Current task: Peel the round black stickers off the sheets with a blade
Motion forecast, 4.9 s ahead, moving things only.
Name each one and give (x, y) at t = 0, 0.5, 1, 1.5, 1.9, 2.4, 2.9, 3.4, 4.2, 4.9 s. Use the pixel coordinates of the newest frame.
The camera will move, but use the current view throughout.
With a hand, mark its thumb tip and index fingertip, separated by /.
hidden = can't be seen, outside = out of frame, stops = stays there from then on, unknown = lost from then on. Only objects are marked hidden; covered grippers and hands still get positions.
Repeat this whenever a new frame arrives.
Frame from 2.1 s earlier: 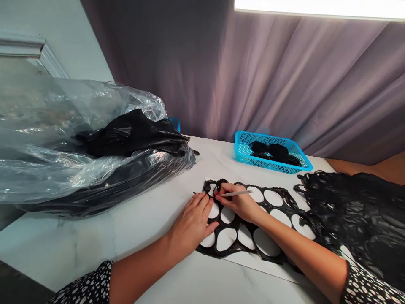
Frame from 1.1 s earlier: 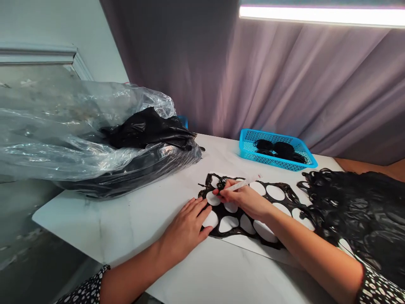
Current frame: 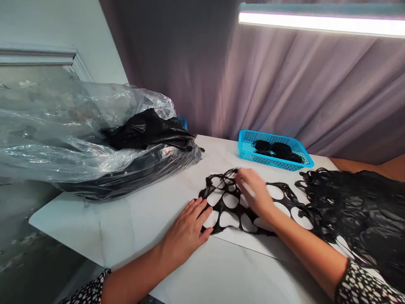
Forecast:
white blade tool: (248, 188) (243, 204) (236, 226) (248, 219) (319, 190) (341, 196) (345, 203) (311, 237) (312, 242) (286, 206)
black sheet with empty holes: (256, 211) (256, 211) (256, 211) (256, 211) (256, 211) (256, 211) (256, 211) (256, 211) (256, 211) (245, 203)
bundle of black rings: (230, 177) (216, 203) (211, 218) (225, 200) (262, 202) (284, 189) (282, 192) (274, 195) (273, 205) (251, 145)
left hand: (210, 227)/(215, 210) (205, 247)/(209, 231) (205, 253)/(209, 236) (200, 251)/(208, 236) (249, 221)/(252, 181) (291, 180)/(280, 168) (291, 191)/(290, 173) (292, 202)/(297, 155) (281, 214)/(298, 197) (255, 144)/(255, 144)
right hand: (237, 181)/(239, 186) (219, 214)/(230, 216) (215, 230)/(223, 234) (235, 203)/(235, 211) (283, 197)/(292, 203) (321, 196)/(319, 200) (322, 213)/(320, 216) (285, 199)/(282, 203) (288, 202)/(282, 205) (266, 208)/(273, 212)

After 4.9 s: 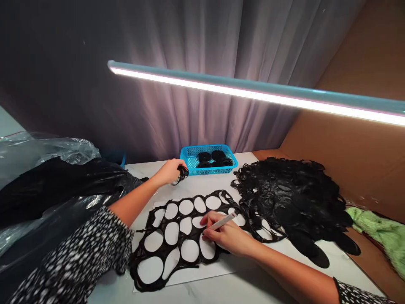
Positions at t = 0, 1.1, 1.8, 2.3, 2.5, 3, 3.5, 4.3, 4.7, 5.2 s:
white blade tool: (221, 222) (361, 173) (308, 195) (272, 210) (256, 216) (213, 211) (272, 232) (260, 263) (267, 204) (246, 208)
black sheet with empty holes: (193, 232) (265, 212) (265, 212) (265, 212) (265, 212) (265, 212) (265, 212) hidden hidden hidden
bundle of black rings: (182, 173) (205, 152) (202, 159) stops
black sheet of round stickers: hidden hidden hidden (54, 193) (45, 188) (158, 213) (184, 222) (189, 224) (185, 230) (182, 231)
left hand: (187, 170)/(186, 170) (205, 145)/(202, 143) (134, 161)/(134, 160) (45, 184)/(37, 185) (26, 160)/(28, 164) (128, 200)/(157, 158) (140, 263)/(143, 238) (136, 255)/(140, 256) (209, 257)/(218, 241) (222, 255)/(227, 233)
right hand: (206, 233)/(212, 235) (324, 158)/(329, 164) unknown

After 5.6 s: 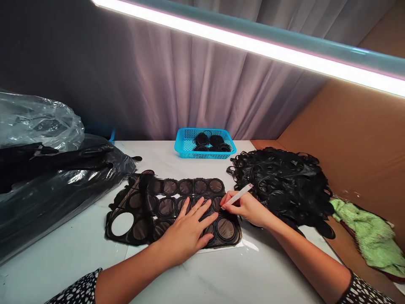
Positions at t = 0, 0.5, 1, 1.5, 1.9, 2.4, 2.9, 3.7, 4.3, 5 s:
white blade tool: (238, 196) (249, 181) (232, 178) (228, 198) (230, 171) (214, 183) (214, 183) (229, 191) (218, 201) (246, 208)
right hand: (223, 205)/(226, 208) (240, 178)/(239, 181) (217, 187)/(222, 189) (217, 190)/(217, 193) (217, 172)/(221, 175) (201, 190)/(208, 192) (201, 191)/(208, 192) (213, 193)/(216, 196) (204, 210)/(212, 214) (223, 206)/(225, 209)

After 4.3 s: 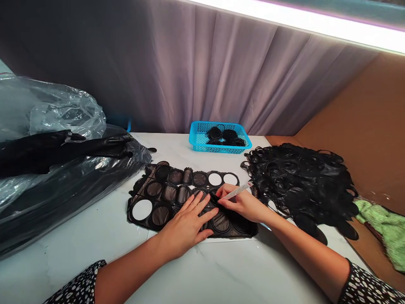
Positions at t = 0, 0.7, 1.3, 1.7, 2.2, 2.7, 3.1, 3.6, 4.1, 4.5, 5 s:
white blade tool: (234, 193) (265, 200) (243, 217) (263, 199) (271, 219) (263, 238) (323, 173) (236, 212) (226, 220) (236, 179) (219, 192)
left hand: (211, 232)/(220, 211) (210, 251)/(222, 229) (210, 263)/(224, 237) (206, 261)/(222, 237) (229, 260)/(245, 234) (228, 259)/(245, 234) (249, 268)/(255, 234) (189, 257)/(201, 235) (191, 262)/(202, 236) (190, 263)/(201, 239) (196, 233)/(202, 210)
right hand: (220, 200)/(228, 204) (241, 197)/(242, 200) (224, 225)/(224, 228) (250, 194)/(245, 194) (249, 223)/(259, 232) (244, 231)/(247, 239) (306, 170)/(311, 178) (213, 221)/(221, 227) (206, 229)/(213, 234) (226, 181)/(226, 185) (205, 201)/(210, 206)

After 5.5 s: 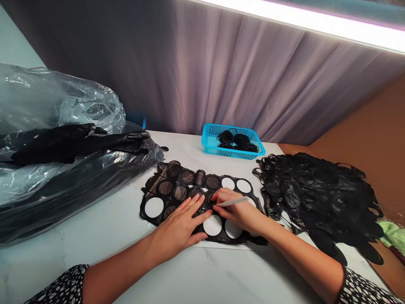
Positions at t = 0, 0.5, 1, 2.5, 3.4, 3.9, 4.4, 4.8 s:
white blade tool: (231, 202) (232, 176) (228, 176) (225, 177) (279, 150) (254, 176) (278, 198) (276, 240)
left hand: (206, 235)/(215, 213) (216, 215)/(216, 199) (214, 217)/(218, 200) (213, 210)/(209, 192) (207, 208)/(208, 190) (262, 245)/(257, 239) (171, 201)/(181, 191) (146, 200)/(157, 192)
right hand: (214, 209)/(214, 212) (223, 176)/(222, 179) (215, 183)/(218, 185) (211, 185)/(213, 188) (269, 151)/(268, 154) (241, 174)/(244, 181) (254, 189)/(253, 192) (248, 223)/(245, 227)

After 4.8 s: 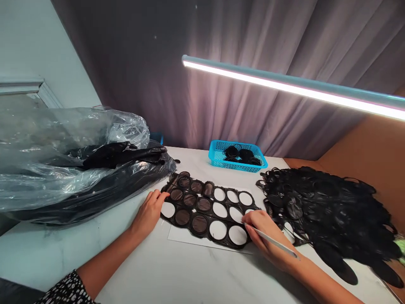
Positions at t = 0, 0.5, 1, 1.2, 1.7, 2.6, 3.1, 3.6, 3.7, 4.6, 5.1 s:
white blade tool: (274, 241) (308, 236) (221, 177) (213, 183) (213, 183) (218, 171) (200, 182) (200, 191) (200, 190) (197, 170) (186, 182)
black sheet of round stickers: (209, 210) (214, 215) (213, 215) (212, 221) stops
left hand: (163, 200)/(171, 195) (161, 219)/(167, 214) (170, 204)/(161, 216) (186, 207)/(182, 208) (200, 217)/(202, 200) (199, 218)/(202, 199) (190, 218)/(189, 198) (190, 218)/(189, 199) (189, 219)/(189, 199) (189, 218)/(186, 198) (176, 214)/(173, 198)
right hand: (249, 225)/(247, 229) (271, 221)/(264, 220) (208, 186)/(210, 187) (204, 192)/(204, 191) (204, 193)/(205, 193) (214, 168)/(212, 169) (189, 191)/(192, 191) (189, 195)/(192, 196) (189, 194)/(193, 196) (192, 167)/(192, 169) (175, 190)/(180, 191)

